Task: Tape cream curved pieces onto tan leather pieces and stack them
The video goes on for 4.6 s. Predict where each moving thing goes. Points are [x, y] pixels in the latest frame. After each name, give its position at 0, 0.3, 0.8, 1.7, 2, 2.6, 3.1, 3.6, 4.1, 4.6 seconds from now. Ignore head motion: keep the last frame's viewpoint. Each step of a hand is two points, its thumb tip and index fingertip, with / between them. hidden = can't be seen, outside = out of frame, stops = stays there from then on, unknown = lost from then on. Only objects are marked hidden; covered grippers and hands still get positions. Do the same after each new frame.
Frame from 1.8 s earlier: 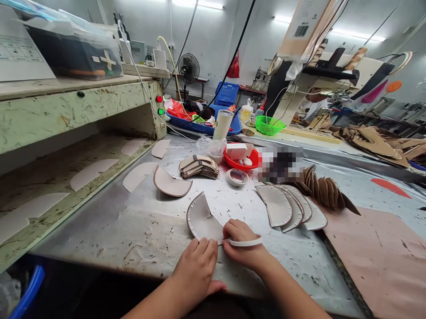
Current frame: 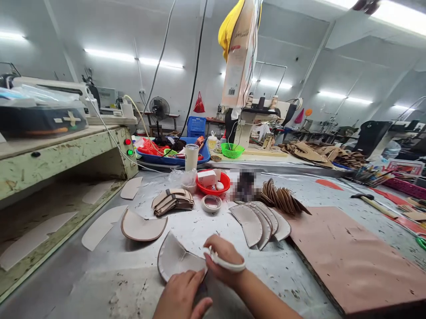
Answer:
cream-lined curved leather piece: [178, 261] [163, 274] [212, 244] [250, 230] stops
cream-lined curved leather piece: [142, 228] [142, 228] [142, 228] [171, 265] [186, 266] [180, 270] [176, 284] [175, 281] [179, 281] [183, 278]
white tape roll: [227, 261] [201, 278] [232, 230] [226, 263] [194, 289] [198, 300] outside outside outside [223, 305]
left hand: [209, 298]/[205, 273] [145, 272]/[144, 263] [158, 267]/[158, 253] outside/[167, 287] unknown
right hand: [209, 254]/[204, 249] [174, 280]/[173, 263] [219, 233]/[212, 224] [200, 251]/[191, 254] [169, 301]/[149, 280] [172, 296]/[160, 289] [168, 314]/[164, 313] [176, 314]/[176, 314] [187, 309]/[186, 315] [199, 301]/[195, 302]

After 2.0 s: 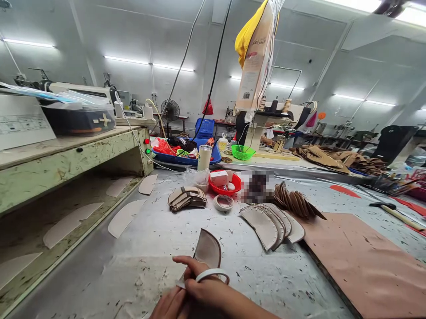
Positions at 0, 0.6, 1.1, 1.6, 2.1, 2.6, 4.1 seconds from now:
cream-lined curved leather piece: [205, 254] [200, 257] [192, 271] [191, 269] [196, 268] [200, 266] [207, 267]
white tape roll: [212, 276] [216, 286] [213, 303] [224, 311] [232, 313] [240, 294] [249, 296]
right hand: [190, 285]/[171, 264] [193, 281]/[182, 273] [190, 296]/[185, 295] [197, 297]/[196, 297] [206, 294]/[205, 299] [216, 289]/[213, 289] [223, 279]/[223, 283]

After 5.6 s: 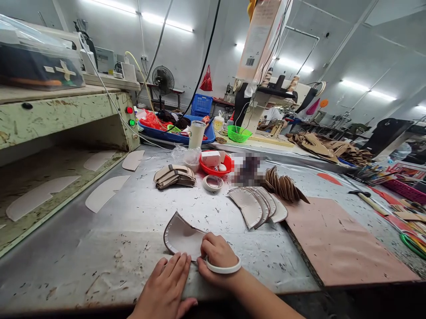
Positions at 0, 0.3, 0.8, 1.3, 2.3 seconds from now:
white tape roll: [223, 265] [226, 266] [228, 266] [231, 246] [231, 226]
left hand: [197, 298]/[191, 261] [199, 303]/[192, 261] [203, 313]/[196, 261] [213, 306]/[202, 258] [221, 272]/[212, 241]
right hand: [202, 260]/[201, 258] [204, 259]/[203, 259] [208, 257]/[206, 255] [215, 247]/[211, 249] [217, 232]/[214, 233]

